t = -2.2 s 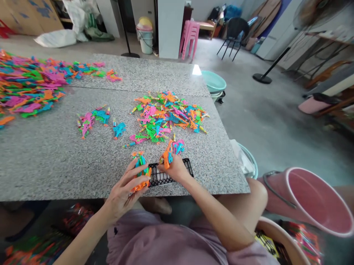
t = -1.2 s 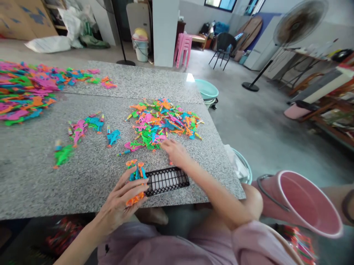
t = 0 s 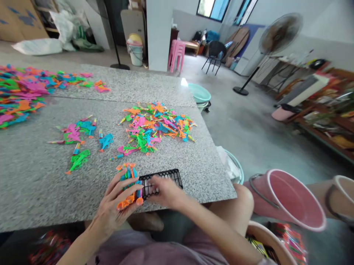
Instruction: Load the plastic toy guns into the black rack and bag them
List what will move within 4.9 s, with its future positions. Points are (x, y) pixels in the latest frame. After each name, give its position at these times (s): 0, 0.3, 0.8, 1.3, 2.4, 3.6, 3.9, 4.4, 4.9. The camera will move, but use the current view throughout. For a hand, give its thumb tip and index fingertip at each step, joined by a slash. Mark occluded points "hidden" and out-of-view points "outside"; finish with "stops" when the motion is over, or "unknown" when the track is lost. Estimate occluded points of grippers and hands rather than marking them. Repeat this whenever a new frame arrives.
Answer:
blue and orange toy gun: hidden (186, 137) (153, 175) hidden (136, 173) (136, 173) (136, 173) hidden hidden
green toy gun: hidden hidden hidden hidden (159, 173) (142, 191) stops
pink and blue toy gun: hidden hidden hidden hidden hidden hidden (169, 163) (169, 203) (184, 201)
left hand: (138, 195)/(141, 186) (140, 192)/(139, 186) (142, 195)/(139, 188) (142, 195)/(142, 188) (139, 196)/(141, 190) (143, 198)/(143, 190) (140, 200)/(143, 187) (172, 209)/(171, 204) (178, 210)/(182, 201)
right hand: (159, 181)/(155, 174) (195, 142)/(190, 140) (147, 178)/(144, 175) unknown

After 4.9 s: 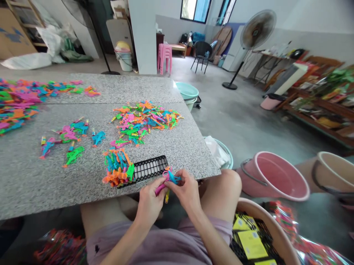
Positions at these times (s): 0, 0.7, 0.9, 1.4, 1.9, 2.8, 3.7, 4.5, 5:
pink and blue toy gun: (170, 179) (172, 192) (171, 193) (178, 194) (174, 188) (159, 165) (140, 161) (130, 160) (130, 160)
left hand: (165, 187)/(169, 179) (165, 198)/(174, 193) (167, 199)/(174, 188) (180, 194)/(178, 194) (175, 190)/(171, 189) (148, 196)/(136, 163) (129, 177)/(133, 167) (130, 182)/(137, 170) (132, 177)/(135, 172)
right hand: (164, 179)/(171, 182) (164, 195)/(170, 202) (172, 192)/(171, 198) (177, 190)/(182, 195) (177, 200)/(176, 200) (163, 185)/(168, 184) (140, 168)/(136, 164) (147, 136)/(141, 132) (133, 139)/(132, 136)

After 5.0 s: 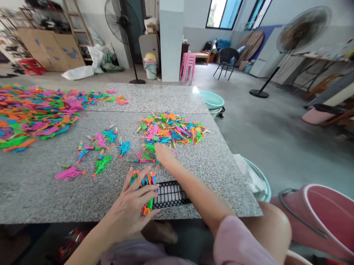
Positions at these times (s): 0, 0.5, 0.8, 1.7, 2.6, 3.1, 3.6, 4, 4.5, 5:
black plastic rack: (164, 194) (161, 189) (161, 187) (160, 189) (159, 189) (159, 187) (155, 189) (158, 184) stops
green toy gun: hidden (168, 192) (161, 198) (149, 194) (149, 194) (149, 194) (149, 194) (149, 194) hidden hidden
green and pink toy gun: hidden (170, 158) (170, 158) (170, 158) (152, 178) (150, 174) (150, 174) hidden hidden hidden
green and blue toy gun: hidden (159, 156) (159, 156) (159, 156) (159, 156) (159, 156) (173, 173) (152, 190) stops
pink and green toy gun: (145, 157) (145, 157) (145, 157) (145, 157) (145, 157) (145, 157) (145, 157) (145, 157) (144, 156) (179, 154)
left hand: (157, 204)/(160, 199) (148, 204)/(154, 198) (148, 201)/(157, 187) (152, 202)/(151, 199) (153, 197)/(153, 195) (150, 196)/(156, 194) (149, 197)/(153, 193) (152, 198)/(157, 178) (150, 197)/(154, 189) (149, 196)/(154, 191)
right hand: (157, 152)/(156, 149) (158, 205)/(161, 203) (158, 206)/(158, 201) (174, 153)/(171, 156) (150, 183)/(147, 177) (161, 154)/(156, 155) (166, 186)/(165, 186) (153, 200)/(154, 196) (148, 163)/(149, 154) (177, 158)/(181, 155)

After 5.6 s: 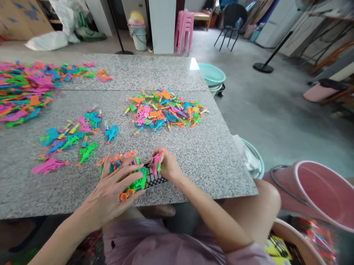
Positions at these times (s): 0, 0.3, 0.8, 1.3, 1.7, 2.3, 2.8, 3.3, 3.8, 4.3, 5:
pink and green toy gun: (158, 161) (150, 165) (140, 160) hidden hidden hidden hidden hidden hidden hidden hidden
blue toy gun: hidden hidden hidden (173, 126) (169, 139) (150, 174) (142, 175) (143, 180) stops
blue and orange toy gun: hidden hidden hidden hidden hidden hidden hidden (175, 140) (185, 141) (164, 160) (149, 156)
left hand: (139, 187)/(143, 179) (136, 186)/(142, 179) (148, 185)/(151, 175) (144, 181)/(148, 176) (145, 181)/(146, 177) (142, 183)/(147, 173) (146, 181)/(150, 173) (146, 181)/(148, 176) (144, 184)/(148, 177) (142, 184)/(148, 177) (146, 185)/(149, 178)
right hand: (150, 168)/(149, 162) (147, 168)/(145, 164) (141, 165)/(138, 162) (175, 138)/(175, 137) (172, 157)/(175, 156) (152, 184)/(151, 181) (149, 187)/(150, 183) (185, 145)/(178, 142) (181, 150)/(179, 151) (157, 168)/(156, 165) (148, 166)/(142, 155)

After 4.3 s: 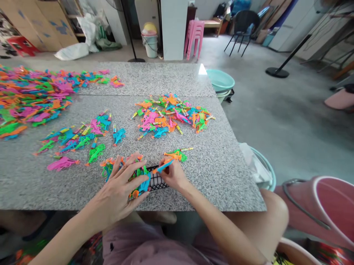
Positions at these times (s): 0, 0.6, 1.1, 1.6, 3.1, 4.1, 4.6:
black plastic rack: (153, 179) (151, 181) (151, 178) (151, 179) (145, 180) (145, 183) (145, 180)
blue and orange toy gun: (164, 166) (150, 161) (143, 165) (143, 165) hidden hidden hidden
orange and green toy gun: (177, 155) (177, 155) (177, 155) (170, 172) (140, 187) stops
pink and orange toy gun: hidden hidden hidden hidden (173, 148) (139, 171) (139, 171)
green and orange toy gun: hidden hidden hidden hidden (141, 140) (138, 141) (154, 184)
left hand: (143, 189)/(149, 181) (146, 189)/(149, 182) (144, 188)/(151, 181) (145, 188)/(153, 174) (134, 191)/(144, 185) (142, 193)/(147, 181) (139, 191)/(147, 181)
right hand: (159, 172)/(158, 170) (151, 170)/(145, 158) (168, 160)/(157, 154) (165, 179)/(164, 179) (181, 163)/(179, 160) (140, 149)/(142, 142) (151, 190)/(153, 188)

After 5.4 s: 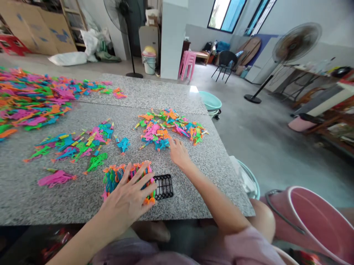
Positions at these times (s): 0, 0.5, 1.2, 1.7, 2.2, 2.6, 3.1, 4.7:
blue toy gun: (162, 144) (175, 163) (158, 179) (159, 178) (156, 175) (156, 175) hidden hidden
blue and pink toy gun: hidden (160, 147) (160, 147) (160, 147) (161, 148) (174, 164) (164, 186) hidden
left hand: (157, 199)/(156, 191) (153, 197)/(156, 192) (151, 198)/(154, 191) (153, 198)/(157, 191) (157, 198)/(159, 189) (152, 198)/(157, 188) (155, 198)/(158, 188) (147, 192)/(157, 182)
right hand: (171, 155)/(167, 146) (183, 159)/(177, 155) (154, 180)/(149, 178) (154, 180)/(152, 179) (166, 151)/(165, 145) (175, 176)/(180, 173) (159, 198)/(162, 195) (173, 191)/(176, 188)

